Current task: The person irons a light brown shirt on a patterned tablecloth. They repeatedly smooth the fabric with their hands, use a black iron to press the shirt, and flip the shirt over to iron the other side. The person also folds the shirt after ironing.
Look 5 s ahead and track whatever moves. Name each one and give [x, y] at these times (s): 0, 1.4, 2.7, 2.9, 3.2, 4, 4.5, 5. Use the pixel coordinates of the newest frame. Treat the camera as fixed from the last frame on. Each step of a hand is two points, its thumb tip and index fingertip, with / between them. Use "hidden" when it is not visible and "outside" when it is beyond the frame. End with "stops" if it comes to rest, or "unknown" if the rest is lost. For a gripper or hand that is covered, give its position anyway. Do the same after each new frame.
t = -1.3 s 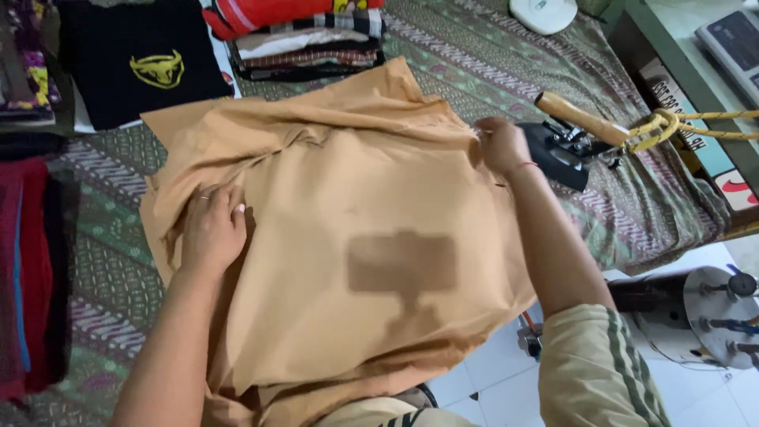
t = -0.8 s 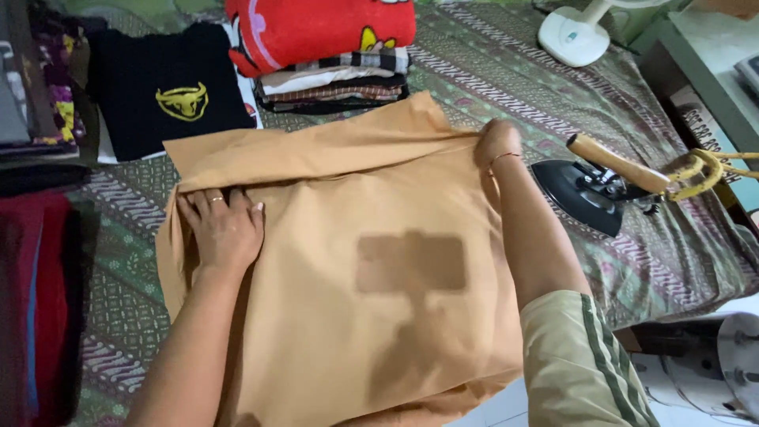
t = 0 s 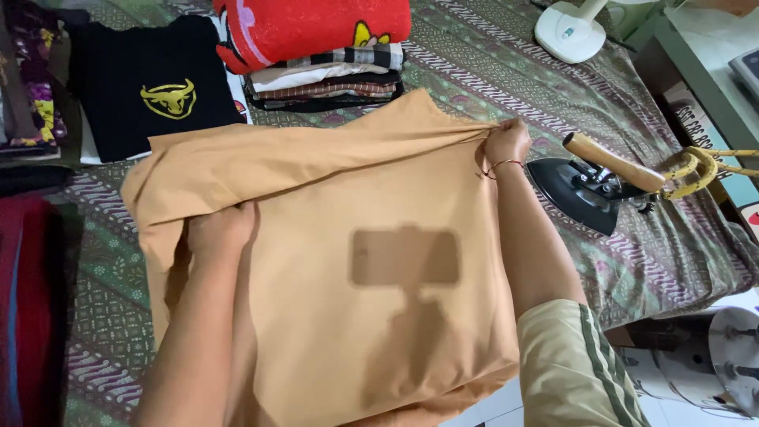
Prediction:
light brown shirt: [338, 255] [346, 275] [354, 282] [360, 282] [352, 280] [356, 279] [355, 274] [363, 272]
black iron with wooden handle: [585, 186] [585, 186] [590, 216] [591, 230] [549, 267] [520, 178] [509, 223] [509, 162]
left hand: [260, 189]/[227, 197] [356, 325]/[329, 271] [316, 331]/[284, 281] [247, 313]/[187, 281] [220, 306]/[163, 315] [205, 309]/[142, 287] [287, 247]/[281, 225] [304, 237]/[308, 229]
right hand: [498, 130]/[499, 129] [524, 222]/[534, 209] [617, 204]/[616, 188] [617, 215]/[618, 202] [568, 237]/[574, 235] [543, 158]/[545, 151] [534, 208]/[525, 183] [532, 143]/[524, 127]

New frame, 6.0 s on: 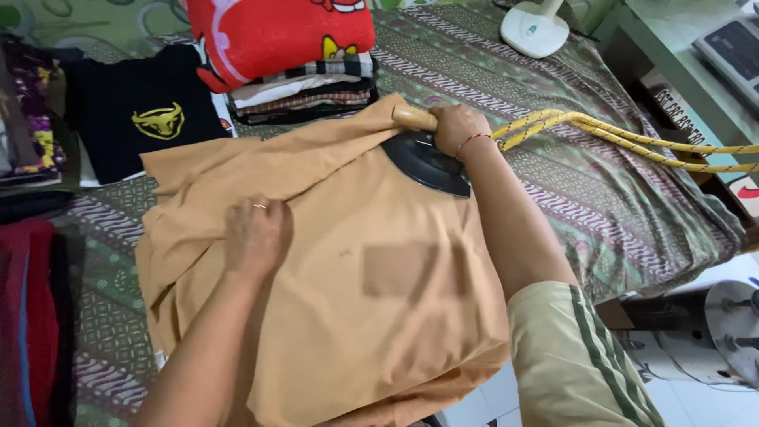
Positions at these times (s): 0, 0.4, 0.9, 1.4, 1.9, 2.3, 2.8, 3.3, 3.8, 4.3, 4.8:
black iron with wooden handle: [429, 154] [416, 198] [398, 183] [386, 185] [363, 162] [346, 177] [322, 189] [389, 177] [515, 178] [547, 163] [547, 163]
left hand: [275, 216]/[274, 203] [297, 222]/[273, 199] [276, 203]/[249, 200] [265, 201]/[248, 207] [265, 190]/[247, 186] [260, 192]/[250, 185] [269, 224]/[268, 217] [123, 243]/[125, 248] [149, 233]/[153, 243] [154, 227]/[158, 233] [145, 234]/[141, 236]
right hand: [441, 131]/[431, 121] [435, 177]/[422, 166] [415, 162]/[409, 150] [406, 158]/[402, 146] [384, 134]/[372, 123] [362, 147]/[353, 136] [318, 154]/[313, 147] [399, 147]/[389, 132] [535, 152]/[534, 144] [456, 135]/[456, 121] [486, 120]/[513, 94]

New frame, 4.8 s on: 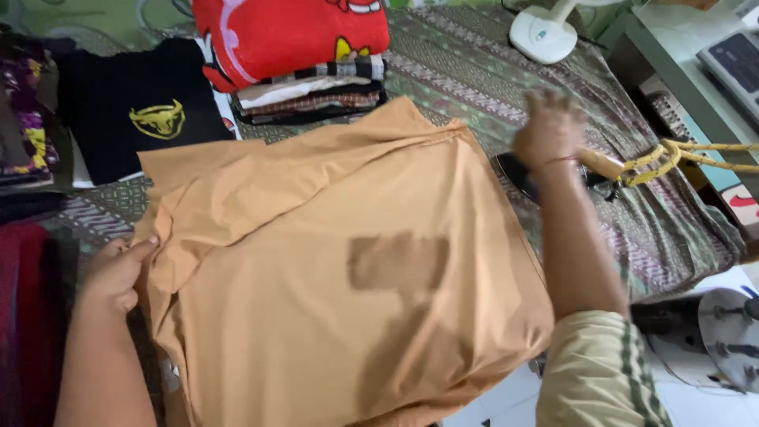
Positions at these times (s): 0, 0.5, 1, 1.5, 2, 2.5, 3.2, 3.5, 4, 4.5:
light brown shirt: [336, 267] [338, 271] [339, 274] [338, 271] [327, 286] [340, 290] [345, 279] [346, 271] [341, 276] [340, 277]
black iron with wooden handle: [569, 178] [552, 187] [513, 190] [471, 167] [404, 193] [316, 225] [265, 230] [247, 232] [202, 247] [260, 231]
left hand: [151, 240]/[146, 242] [143, 238]/[137, 239] [157, 259]/[146, 254] [153, 258]/[125, 252] [186, 220]/[179, 223] [171, 208]/[167, 201] [160, 220]/[148, 223] [139, 201]/[135, 199] [147, 295]/[120, 285] [156, 301]/[110, 299]
right hand: [501, 126]/[529, 101] [565, 163]/[570, 154] [541, 173]/[539, 157] [487, 139]/[480, 126] [415, 166]/[403, 144] [322, 181]/[307, 171] [280, 189]/[267, 181] [268, 187]/[255, 181] [204, 201]/[196, 200] [264, 187]/[257, 179]

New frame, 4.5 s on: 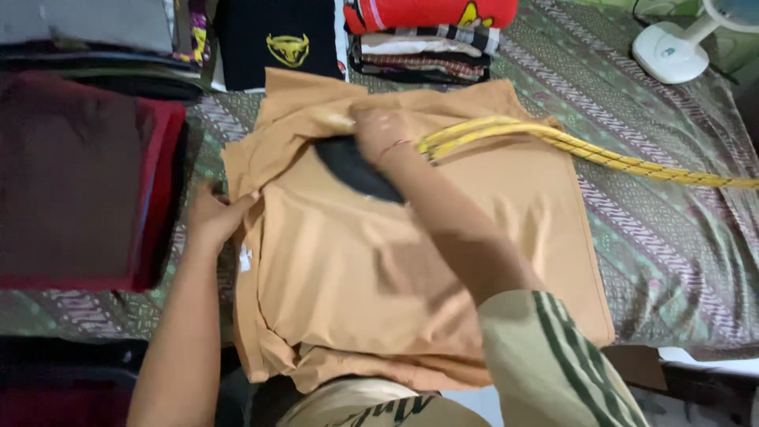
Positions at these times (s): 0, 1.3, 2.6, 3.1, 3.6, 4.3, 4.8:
black iron with wooden handle: [359, 160] [648, 204] stops
left hand: [252, 198]/[216, 186] [298, 230]/[298, 227] [267, 219]/[233, 192] [321, 347]/[321, 321] [320, 364]/[321, 356] [307, 218]/[308, 202] [309, 246]/[295, 238]
right hand: [364, 129]/[358, 121] [385, 178]/[383, 179] [553, 192]/[553, 179] [565, 274]/[572, 270] [433, 381]/[421, 360] [485, 213]/[478, 194] [481, 313]/[494, 272]

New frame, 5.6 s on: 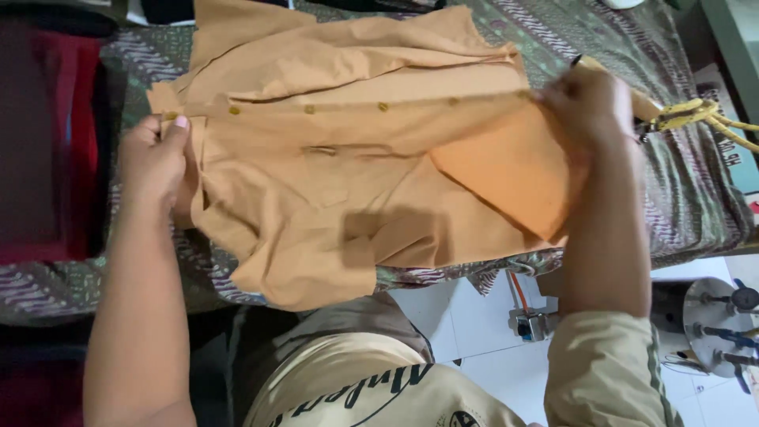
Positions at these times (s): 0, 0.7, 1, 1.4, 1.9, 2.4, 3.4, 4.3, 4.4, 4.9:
light brown shirt: [362, 148] [359, 157] [360, 160] [360, 169] [364, 179] [365, 175] [348, 174] [354, 171] [356, 165] [355, 163]
left hand: [179, 125]/[183, 124] [264, 205]/[226, 223] [283, 231]/[236, 239] [250, 263]/[217, 271] [178, 210]/[156, 215] [180, 194]/[169, 184] [224, 160]/[206, 145] [170, 101]/[164, 88] [177, 112]/[177, 97] [189, 146]/[193, 135]
right hand: [532, 97]/[550, 99] [535, 192]/[548, 191] [532, 198]/[541, 209] [595, 210]/[611, 196] [569, 212]/[582, 196] [487, 178]/[486, 155] [471, 57]/[475, 43] [437, 48]/[438, 22] [441, 45]/[438, 23] [423, 48]/[414, 24]

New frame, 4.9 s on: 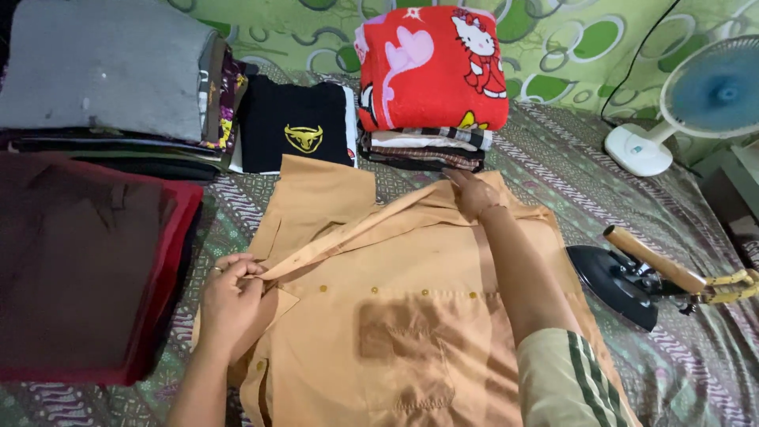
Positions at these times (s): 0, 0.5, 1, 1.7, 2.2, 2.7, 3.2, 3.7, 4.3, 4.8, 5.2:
light brown shirt: [397, 299] [392, 312] [404, 316] [401, 325] [413, 331] [401, 334] [389, 328] [397, 329] [390, 316] [389, 299] [378, 308]
left hand: [257, 284]/[261, 276] [256, 285]/[260, 280] [261, 310]/[263, 301] [260, 307]/[261, 302] [292, 319]/[281, 311] [276, 258]/[256, 240] [260, 233]/[253, 231] [273, 223]/[261, 226] [262, 192]/[255, 193] [284, 211]/[253, 190] [249, 323]/[201, 307]
right hand: [458, 196]/[449, 176] [518, 205]/[520, 191] [560, 290]/[561, 283] [548, 303]/[544, 292] [631, 293]/[638, 272] [638, 240]/[639, 208] [542, 223]/[550, 234] [567, 216]/[566, 214] [553, 195]/[560, 194] [544, 206]/[563, 184] [569, 306]/[583, 310]

